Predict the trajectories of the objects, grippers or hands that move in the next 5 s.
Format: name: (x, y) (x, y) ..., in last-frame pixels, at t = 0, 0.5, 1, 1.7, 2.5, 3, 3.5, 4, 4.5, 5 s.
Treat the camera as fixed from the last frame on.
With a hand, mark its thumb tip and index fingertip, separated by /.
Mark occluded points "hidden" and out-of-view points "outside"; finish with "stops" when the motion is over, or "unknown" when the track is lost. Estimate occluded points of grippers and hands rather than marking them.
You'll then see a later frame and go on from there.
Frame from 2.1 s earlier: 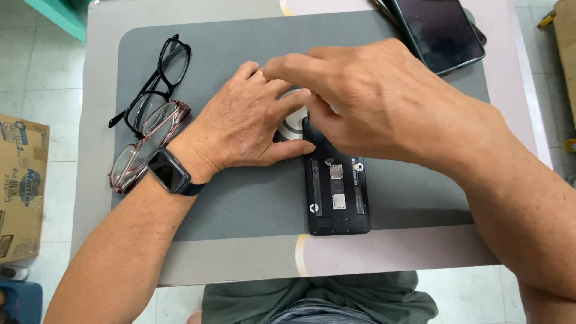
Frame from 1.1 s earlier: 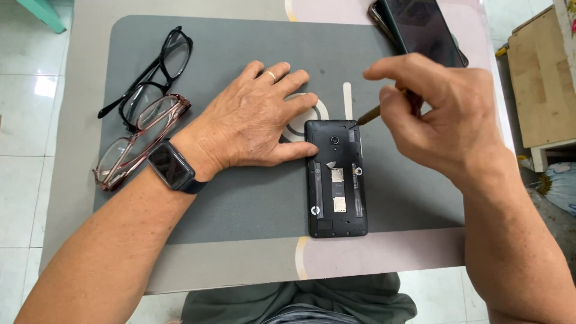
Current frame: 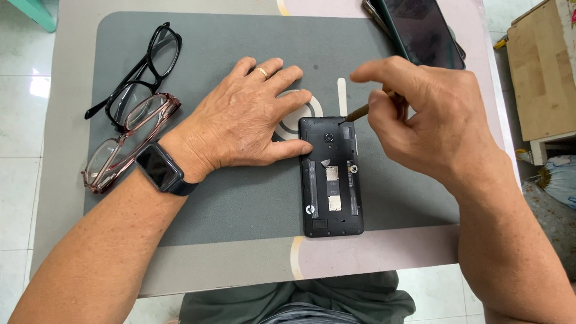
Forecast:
brass-colored precision screwdriver: (364, 110) (346, 111) (354, 111) (363, 108) (358, 112) (361, 111) (359, 114) (374, 104) (371, 106) (362, 112)
left hand: (309, 150)/(303, 99) (316, 152)/(316, 102) stops
right hand: (385, 93)/(358, 81) (339, 77)/(326, 64) (364, 86)/(339, 70) (383, 101)/(337, 77) (349, 88)/(354, 67) (362, 86)/(350, 66) (358, 94)/(351, 75) (371, 103)/(344, 74) (380, 105)/(338, 80) (368, 97)/(353, 75)

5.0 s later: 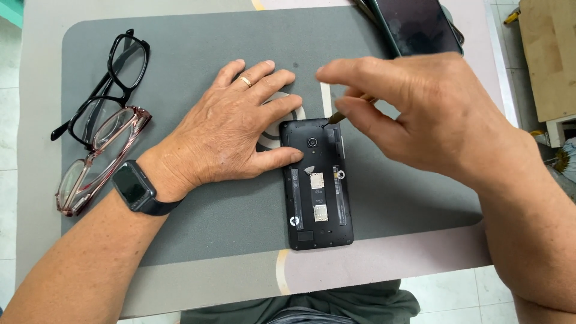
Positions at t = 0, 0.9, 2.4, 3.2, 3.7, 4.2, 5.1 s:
right hand: (345, 98)/(324, 76) (346, 81)/(323, 78) (345, 106)/(309, 89) (371, 107)/(312, 90) (347, 99)/(318, 80) (335, 92)/(330, 70) (338, 110)/(308, 101)

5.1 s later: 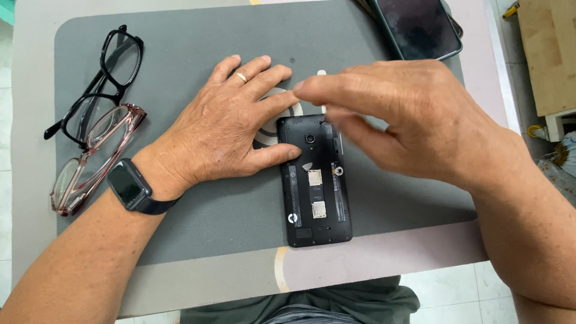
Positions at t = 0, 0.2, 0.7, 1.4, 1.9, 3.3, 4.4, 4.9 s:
brass-colored precision screwdriver: (335, 115) (334, 116) (336, 112) (338, 109) (355, 102) (361, 93) (362, 93) (355, 97)
right hand: (334, 105)/(303, 96) (357, 111)/(296, 98) (338, 90)/(324, 64) (350, 84)/(317, 62) (374, 65)/(340, 51) (363, 96)/(311, 65) (347, 91)/(317, 57) (339, 126)/(312, 58)

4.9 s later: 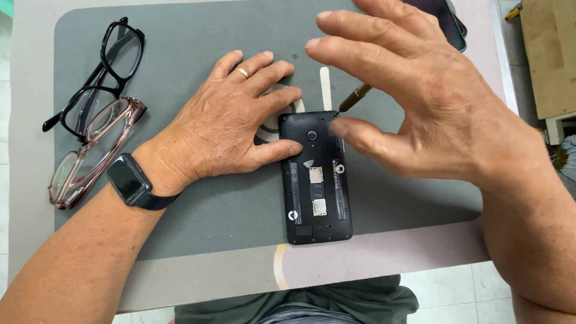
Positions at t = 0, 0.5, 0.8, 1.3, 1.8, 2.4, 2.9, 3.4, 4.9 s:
brass-colored precision screwdriver: (359, 94) (371, 85) (350, 106) (371, 87) (366, 89) (355, 103) (350, 106) (368, 90) (348, 108)
right hand: (342, 122)/(316, 52) (349, 77)/(332, 42) (353, 74)/(337, 60) (336, 82)/(339, 50) (332, 80)/(324, 50) (386, 94)/(320, 76) (354, 77)/(332, 62) (370, 87)/(321, 48) (357, 87)/(320, 57)

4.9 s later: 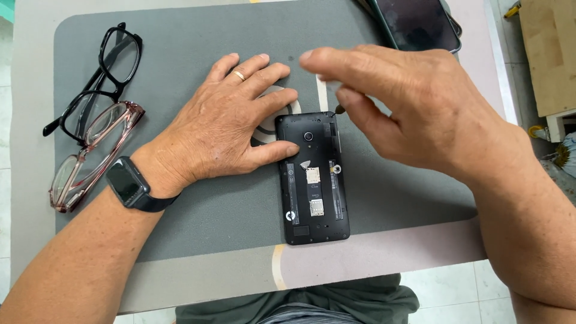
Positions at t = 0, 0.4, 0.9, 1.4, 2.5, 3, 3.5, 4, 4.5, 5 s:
brass-colored precision screwdriver: (341, 108) (345, 106) (346, 106) (346, 106) (344, 106) (345, 105) (348, 101) (364, 87) (349, 100) (346, 104)
right hand: (350, 87)/(312, 59) (360, 78)/(322, 58) (377, 91)/(315, 61) (348, 83)/(327, 54) (365, 100)/(304, 84) (355, 83)/(319, 62) (374, 78)/(325, 51) (376, 103)/(333, 27) (371, 68)/(330, 42) (374, 69)/(328, 54)

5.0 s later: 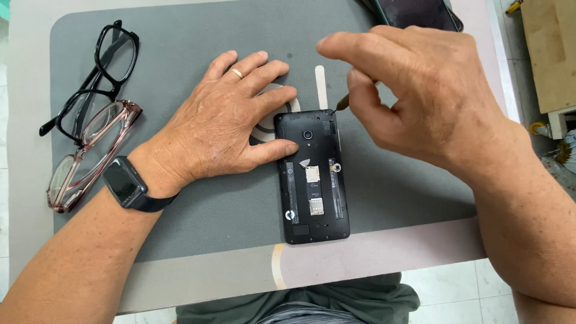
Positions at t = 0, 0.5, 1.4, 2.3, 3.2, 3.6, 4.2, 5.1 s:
brass-colored precision screwdriver: (346, 102) (346, 101) (348, 102) (341, 107) (348, 98) (349, 99) (369, 81) (346, 103)
right hand: (374, 66)/(327, 51) (365, 78)/(319, 48) (378, 79)/(319, 63) (339, 77)/(321, 58) (358, 69)/(333, 37) (377, 93)/(315, 56) (339, 80)/(329, 43) (370, 90)/(311, 76)

